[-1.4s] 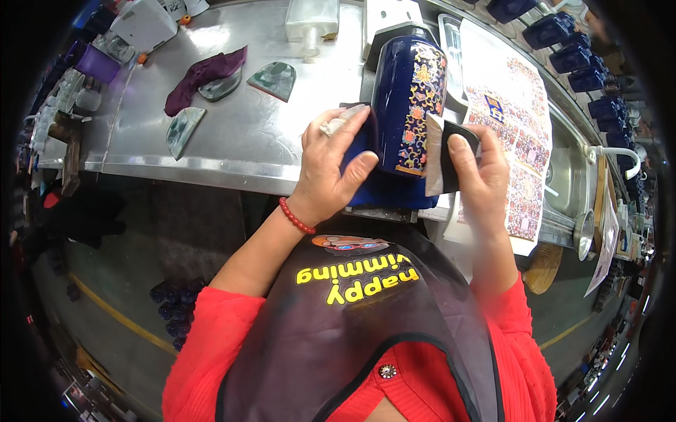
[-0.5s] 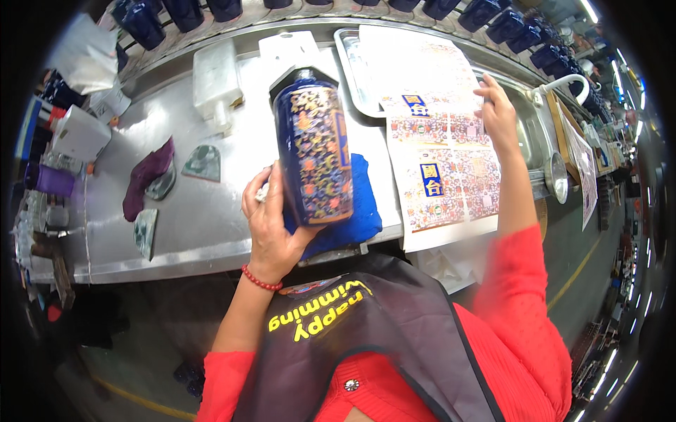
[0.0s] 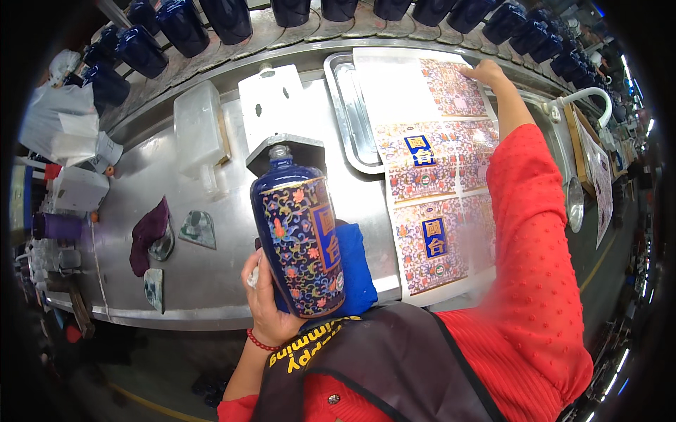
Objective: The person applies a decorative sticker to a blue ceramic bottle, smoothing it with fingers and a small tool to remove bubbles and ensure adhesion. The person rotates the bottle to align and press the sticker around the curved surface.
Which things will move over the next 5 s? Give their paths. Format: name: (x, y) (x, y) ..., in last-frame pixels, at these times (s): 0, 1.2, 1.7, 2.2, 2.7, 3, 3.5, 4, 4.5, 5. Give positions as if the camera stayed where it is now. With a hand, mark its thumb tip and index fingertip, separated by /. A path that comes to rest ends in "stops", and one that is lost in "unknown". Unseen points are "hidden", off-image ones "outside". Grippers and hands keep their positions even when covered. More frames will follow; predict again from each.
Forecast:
blue ceramic bottle: (298, 237) (270, 179) (271, 173) (274, 171) (277, 177) (277, 192) (273, 239) (268, 240) (270, 234) (264, 226)
floral sticker with gold characters: (454, 88) (454, 88) (454, 88) (454, 88) (454, 88) (454, 88) (454, 88) (448, 88) (454, 85) (503, 86)
left hand: (313, 291)/(263, 250) (303, 279)/(255, 227) (300, 278)/(253, 227) (300, 277)/(255, 225) (302, 278)/(254, 229) (304, 288)/(254, 236) (306, 296)/(251, 250) (306, 298)/(251, 250) (305, 296)/(252, 247) (300, 290)/(252, 245)
right hand: (457, 73)/(479, 72) (433, 314)/(440, 313) (378, 274)/(383, 263) (428, 218)/(418, 208) (443, 309)/(432, 298) (530, 188)/(518, 167) (450, 66)/(465, 68) (452, 67)/(464, 64) (465, 58)/(470, 58) (523, 90)/(522, 95)

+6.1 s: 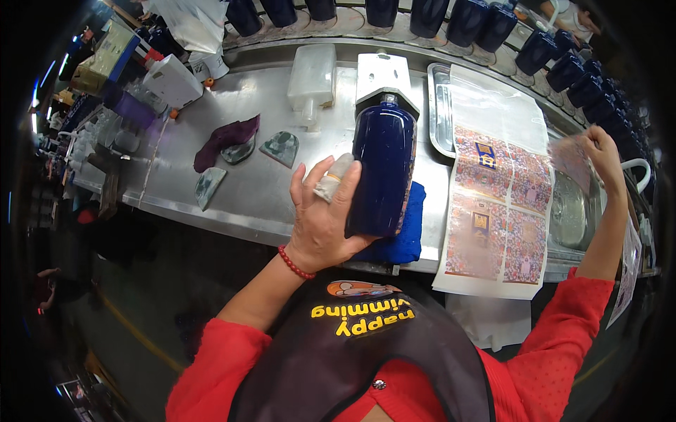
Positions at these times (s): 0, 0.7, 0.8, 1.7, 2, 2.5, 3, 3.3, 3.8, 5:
floral sticker with gold characters: (571, 158) (426, 193) (410, 203) (383, 181) (384, 175) (384, 169) (383, 170) (383, 170) (385, 173) (378, 168)
left hand: (380, 233)/(354, 167) (443, 183)/(461, 132) (441, 190)/(446, 153) (358, 128)/(353, 138) (357, 121)/(356, 133) (368, 192)/(365, 131) (364, 199)/(357, 131) (371, 203)/(360, 126) (371, 200)/(358, 121) (366, 247)/(340, 148)
right hand: (585, 139)/(587, 143) (484, 156)/(500, 149) (487, 163)/(506, 160) (424, 132)/(434, 140) (420, 129)/(426, 137) (397, 191)/(411, 138) (396, 199)/(412, 135) (393, 205)/(410, 136) (395, 201)/(418, 126) (398, 232)/(426, 136)

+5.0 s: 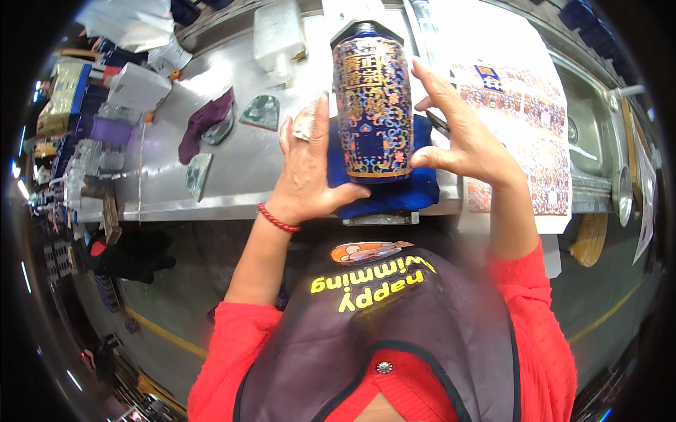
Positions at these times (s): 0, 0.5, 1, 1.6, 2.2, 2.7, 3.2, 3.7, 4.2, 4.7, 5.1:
blue ceramic bottle: (372, 105) (386, 104) (394, 101) (395, 101) (403, 102) (401, 105) (395, 107) (390, 109) (373, 109) (366, 109) (365, 110)
floral sticker with gold characters: (369, 109) (388, 105) (391, 103) (390, 101) (397, 100) (397, 101) (394, 102) (393, 108) (367, 110) (353, 109) (351, 110)
left hand: (373, 198)/(320, 94) (389, 187)/(327, 108) (395, 173)/(358, 106) (391, 169)/(352, 104) (397, 147)/(350, 79) (401, 145)/(348, 76) (399, 175)/(332, 89) (397, 182)/(360, 102) (376, 184)/(324, 112) (372, 183)/(320, 117) (370, 182)/(322, 117)
right hand: (406, 174)/(413, 61) (411, 152)/(424, 62) (418, 166)/(427, 63) (422, 153)/(441, 54) (422, 148)/(435, 63) (416, 148)/(433, 61) (422, 146)/(442, 56) (415, 195)/(439, 89) (398, 176)/(426, 99) (390, 181)/(425, 105) (392, 181)/(430, 101)

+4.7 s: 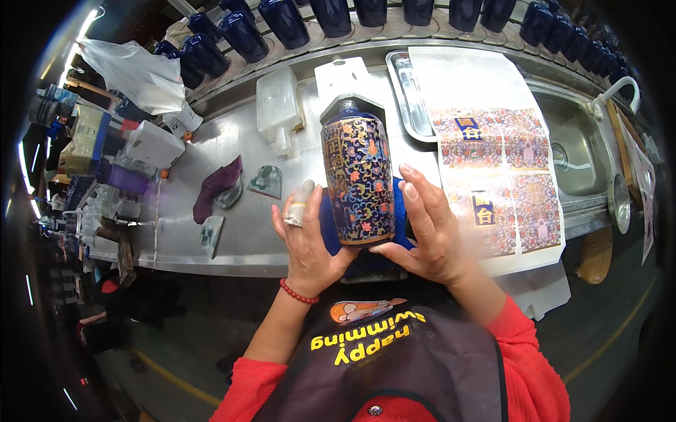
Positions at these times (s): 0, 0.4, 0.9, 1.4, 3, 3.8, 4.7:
left hand: (367, 244)/(316, 189) (365, 243)/(318, 189) (367, 243)/(319, 188) (368, 242)/(320, 187) (360, 234)/(336, 170) (362, 235)/(336, 169) (359, 205)/(330, 135)
right hand: (381, 243)/(402, 179) (384, 242)/(409, 173) (384, 240)/(411, 167) (388, 240)/(413, 171) (390, 271)/(381, 239) (394, 264)/(384, 237) (382, 232)/(376, 133)

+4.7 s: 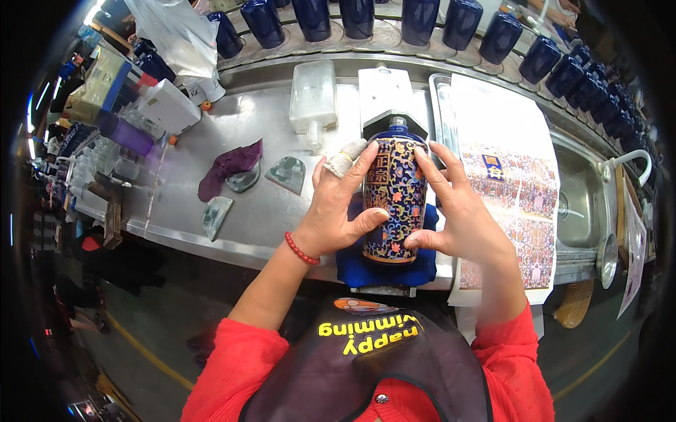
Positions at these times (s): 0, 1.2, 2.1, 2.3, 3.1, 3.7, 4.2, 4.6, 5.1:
black squeegee with pale edge: (438, 239) (438, 239) (438, 239) (438, 239) hidden hidden (406, 173) (415, 144) (452, 144)
floral sticker with gold characters: (382, 198) (395, 199) (397, 198) (396, 198) (397, 196) (400, 195) (400, 200) (399, 200) (388, 198)
left hand: (390, 221)/(374, 146) (379, 263)/(369, 197) (389, 227)/(373, 141) (380, 244)/(372, 141) (374, 258)/(372, 151) (375, 255)/(375, 153) (378, 256)/(375, 153) (392, 276)/(370, 190) (399, 265)/(368, 187)
right hand: (403, 251)/(418, 155) (414, 245)/(434, 158) (411, 247)/(426, 144) (414, 254)/(428, 142) (419, 261)/(430, 142) (425, 256)/(431, 143) (419, 170)/(422, 155) (405, 146)/(416, 141) (450, 120)/(460, 123)

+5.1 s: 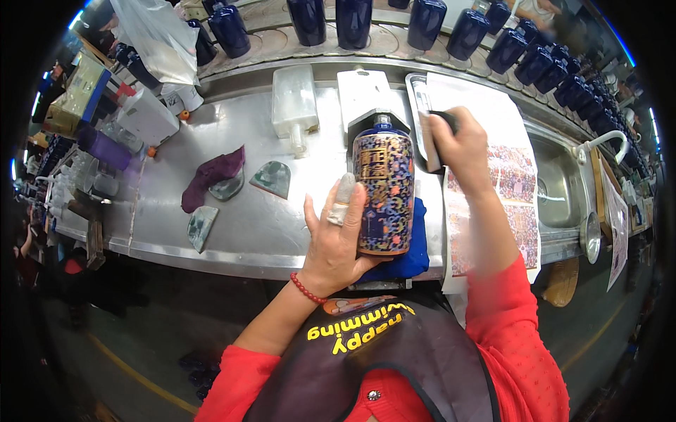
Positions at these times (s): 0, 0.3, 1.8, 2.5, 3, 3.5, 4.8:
black squeegee with pale edge: (434, 138) (430, 165) hidden hidden hidden hidden hidden
left hand: (392, 259)/(358, 185) (380, 256)/(345, 173) (401, 208)/(389, 136) (396, 240)/(378, 161) (392, 233)/(360, 151) (395, 219)/(365, 143) (403, 207)/(385, 137)
right hand: (431, 116)/(440, 119) (433, 143)/(429, 147) (423, 174)/(406, 140) (425, 196)/(418, 162) (407, 190)/(411, 152) (401, 182)/(400, 142) (398, 188)/(405, 144)

